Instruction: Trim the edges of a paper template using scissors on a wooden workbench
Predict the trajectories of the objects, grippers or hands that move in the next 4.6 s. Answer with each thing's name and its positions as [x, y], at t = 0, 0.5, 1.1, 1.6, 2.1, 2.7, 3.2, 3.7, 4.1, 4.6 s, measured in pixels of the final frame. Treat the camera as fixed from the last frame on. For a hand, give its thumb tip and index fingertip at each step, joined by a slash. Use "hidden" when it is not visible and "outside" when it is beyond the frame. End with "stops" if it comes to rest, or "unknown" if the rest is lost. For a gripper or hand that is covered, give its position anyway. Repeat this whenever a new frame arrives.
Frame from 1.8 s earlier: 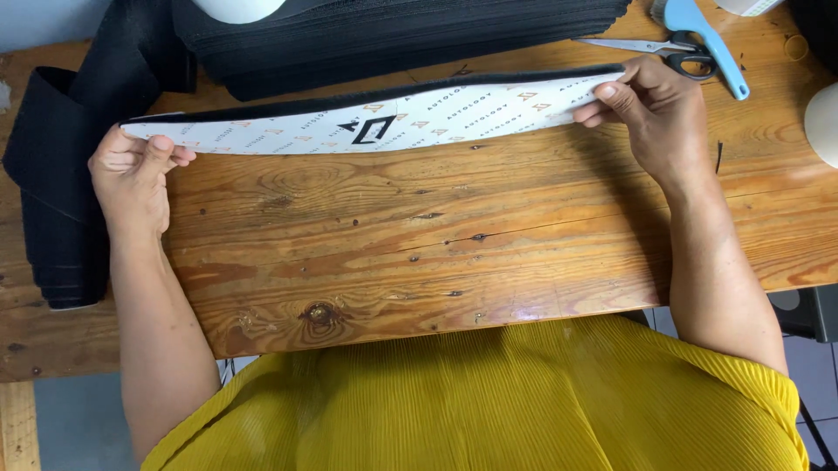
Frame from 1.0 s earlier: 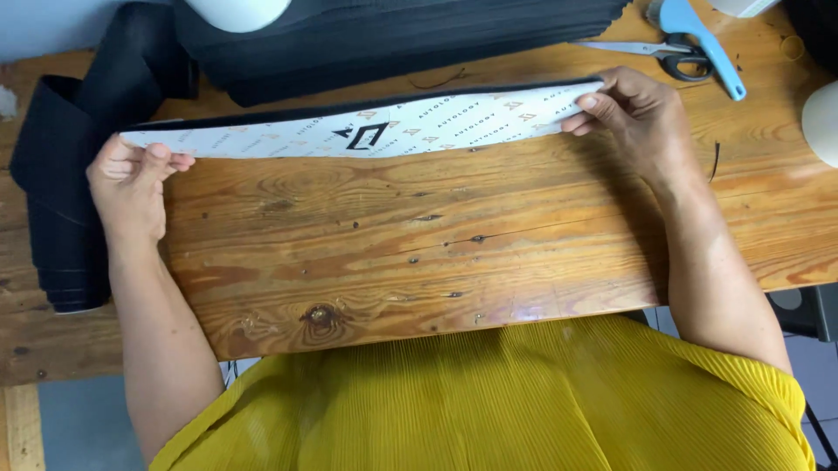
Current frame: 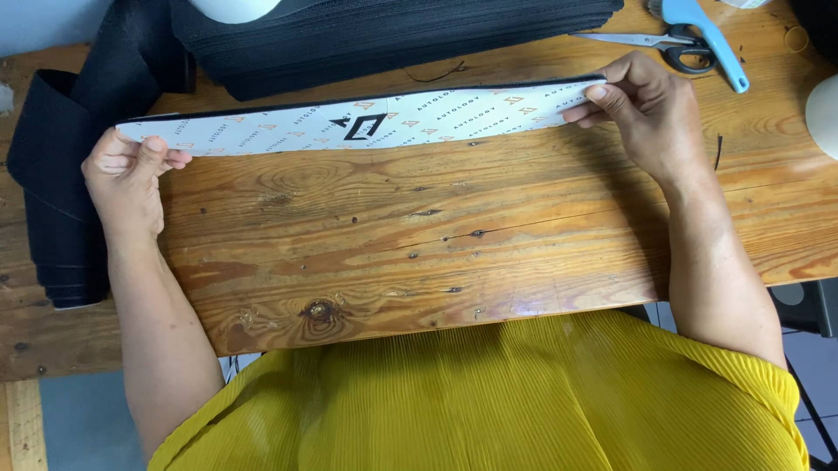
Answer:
white printed paper template with black fabric backing: [364, 122] [363, 124] [362, 123] [363, 120] [359, 121] [360, 116] [360, 116] [361, 115] [361, 115] [383, 107]
left hand: [159, 134]/[156, 134] [160, 133]/[156, 132] [159, 130]/[157, 130] [160, 128]/[158, 135] [157, 128]/[150, 133] [154, 129]/[154, 137] [156, 129]/[154, 140] [155, 128]/[154, 136] [155, 130]/[146, 139] [178, 127]/[171, 142]
right hand: [590, 80]/[600, 93] [588, 87]/[595, 91] [590, 89]/[597, 92] [576, 101]/[590, 105] [574, 103]/[586, 107] [577, 94]/[592, 113] [577, 95]/[592, 110] [578, 95]/[594, 100] [582, 91]/[594, 99] [602, 72]/[612, 76]

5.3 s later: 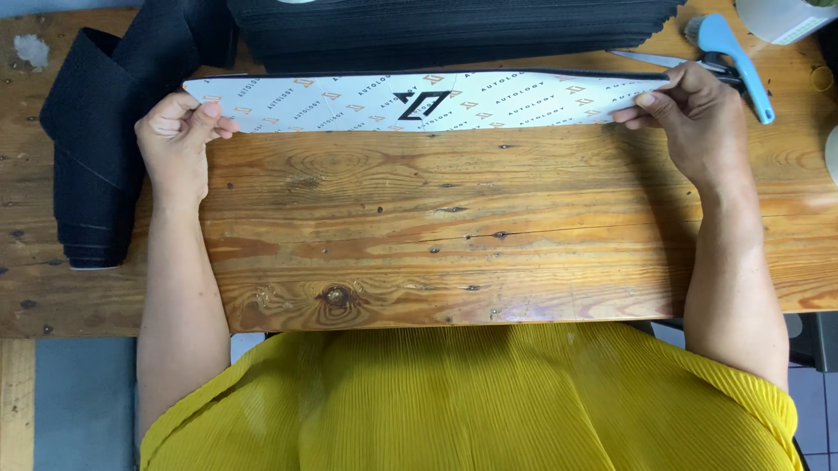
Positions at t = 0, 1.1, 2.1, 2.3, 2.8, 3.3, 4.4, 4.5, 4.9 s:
white printed paper template with black fabric backing: [426, 102] [400, 107] [396, 109] [396, 112] [396, 112] [390, 141] [382, 145] stops
left hand: [217, 99]/[214, 115] [193, 96]/[190, 109] [191, 108]/[185, 112] [186, 125]/[178, 123] [572, 139]/[569, 52] [563, 128]/[536, 120] [547, 131]/[525, 127] [545, 137]/[527, 126] [539, 139]/[519, 125]
right hand: [640, 92]/[656, 97] [618, 104]/[628, 114] [611, 106]/[621, 116] [607, 107]/[619, 118] [605, 113]/[615, 126] [593, 124]/[599, 130] [575, 143]/[585, 145] [574, 143]/[585, 145] [587, 139]/[585, 131]

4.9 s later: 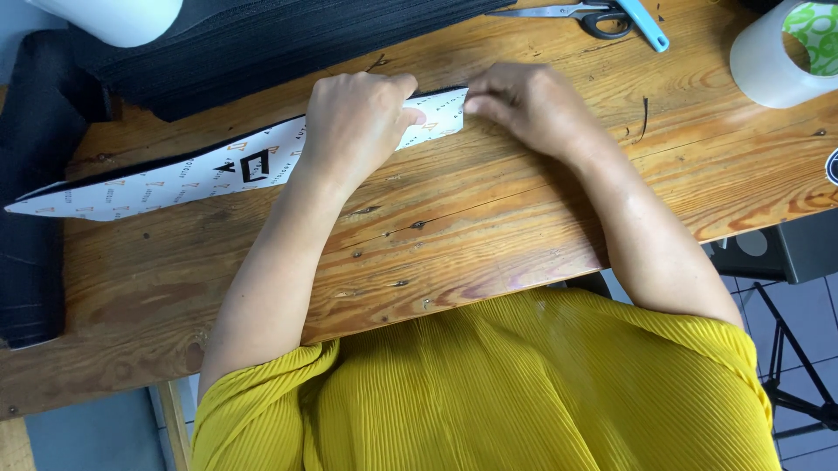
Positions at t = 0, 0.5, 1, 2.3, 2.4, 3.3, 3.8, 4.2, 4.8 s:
white printed paper template with black fabric backing: [257, 160] [252, 164] [237, 169] [209, 181] [200, 182] [179, 188] [186, 183] stops
black-handled scissors: [574, 12] [574, 12] [564, 25] [556, 62] [546, 66] [457, 143] stops
left hand: [423, 118]/[396, 109] [418, 120]/[390, 112] [406, 112]/[383, 91] [388, 107]/[325, 110] [386, 105]/[310, 105] [373, 106]/[277, 93] [375, 110]/[288, 102] [375, 110]/[304, 108] [375, 109]/[319, 108]
right hand: [467, 108]/[466, 100] [619, 35]/[614, 10] [615, 61]/[598, 29] [577, 88]/[599, 81] [575, 96]/[575, 90] [458, 194]/[472, 159] [450, 191]/[471, 153] [449, 191]/[479, 154] [444, 193]/[481, 157]

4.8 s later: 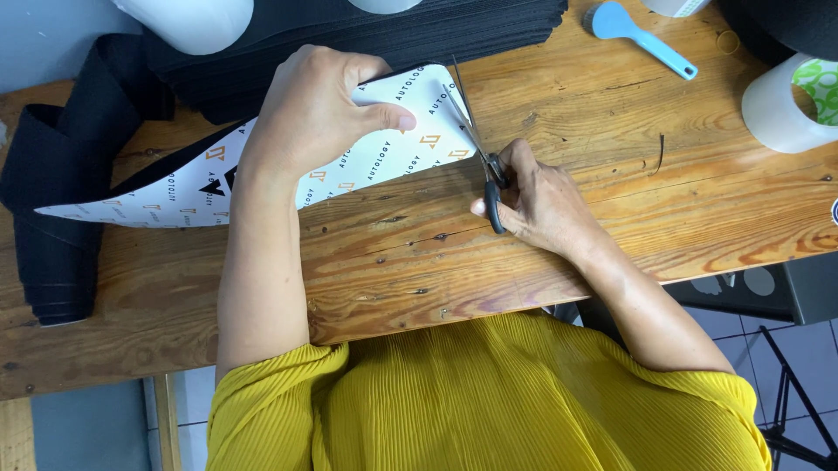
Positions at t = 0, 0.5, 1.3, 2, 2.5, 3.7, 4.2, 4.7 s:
white printed paper template with black fabric backing: [244, 175] [242, 176] [244, 174] [245, 174] [249, 169] [272, 162] [277, 161] [284, 154]
black-handled scissors: [482, 156] [485, 157] [483, 148] [485, 154] [480, 148] [501, 130] [505, 131] [518, 109]
left hand: [418, 123]/[368, 117] [416, 123]/[368, 119] [418, 123]/[383, 121] [420, 124]/[364, 121] [419, 128]/[378, 126] [405, 113]/[364, 114] [420, 119]/[375, 113] [428, 92]/[406, 88]
right hand: [471, 206]/[507, 175] [475, 203]/[510, 172] [479, 204]/[511, 163] [476, 209]/[510, 171] [473, 202]/[503, 168] [492, 188]/[512, 152] [491, 183]/[519, 140] [508, 160]/[539, 115]

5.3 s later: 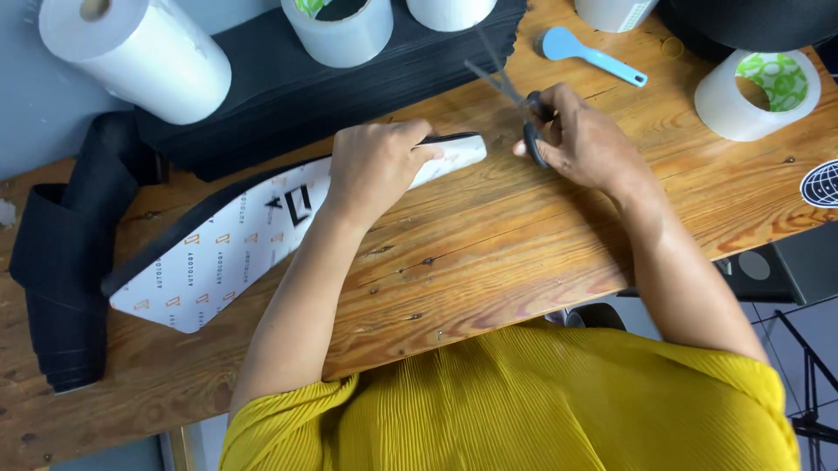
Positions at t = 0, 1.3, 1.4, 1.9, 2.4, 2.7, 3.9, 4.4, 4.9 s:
white printed paper template with black fabric backing: [296, 203] [316, 218] [314, 219] [308, 222] [310, 222] [311, 223] [317, 227] stops
black-handled scissors: [517, 101] [484, 137] [482, 141] [475, 139] [472, 139] [476, 137] [542, 106] [501, 115] [536, 114]
left hand: [435, 151]/[420, 147] [406, 142]/[390, 141] [407, 143]/[380, 146] [400, 144]/[385, 145] [397, 144]/[381, 144] [398, 143]/[387, 139] [409, 151]/[386, 147] [403, 143]/[392, 135] [410, 148]/[393, 143]
right hand: [519, 148]/[540, 111] [492, 190]/[506, 163] [494, 194]/[508, 167] [498, 181]/[513, 158] [497, 185]/[514, 159] [500, 180]/[516, 154] [575, 136]/[605, 104] [526, 155]/[540, 141] [562, 146]/[592, 111]

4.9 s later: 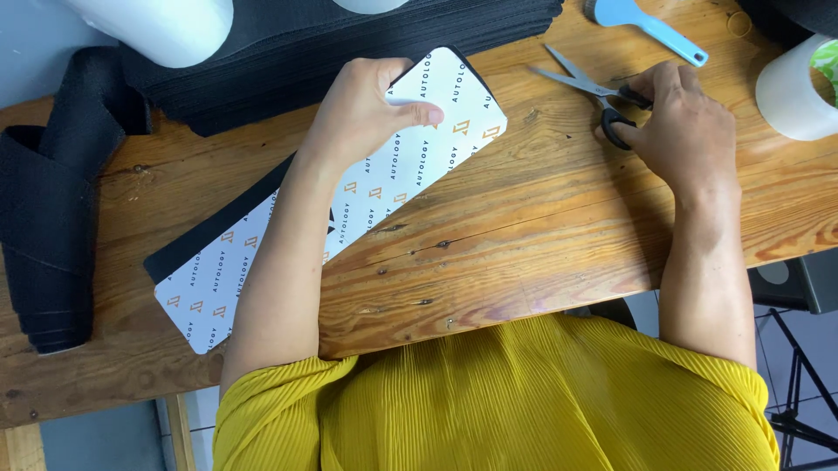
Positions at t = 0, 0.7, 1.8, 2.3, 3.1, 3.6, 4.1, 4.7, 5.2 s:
white printed paper template with black fabric backing: [334, 200] [339, 211] [342, 214] [349, 217] [366, 146] [384, 134] [402, 119] [406, 103] [408, 106]
black-handled scissors: [598, 92] [628, 102] stops
left hand: [439, 118]/[421, 111] [442, 133]/[435, 113] [451, 131]/[394, 114] [466, 143]/[459, 115] [280, 163]/[272, 122] [221, 209]/[202, 152] [227, 162]/[199, 159] [204, 152]/[203, 165] [194, 150]/[208, 157]
right hand: [604, 128]/[644, 90] [608, 86]/[598, 84] [520, 151]/[515, 153] [488, 140]/[494, 137] [572, 69]/[578, 86] [593, 55]/[592, 61] [598, 61]/[610, 45] [611, 55]/[620, 40] [597, 57]/[610, 38]

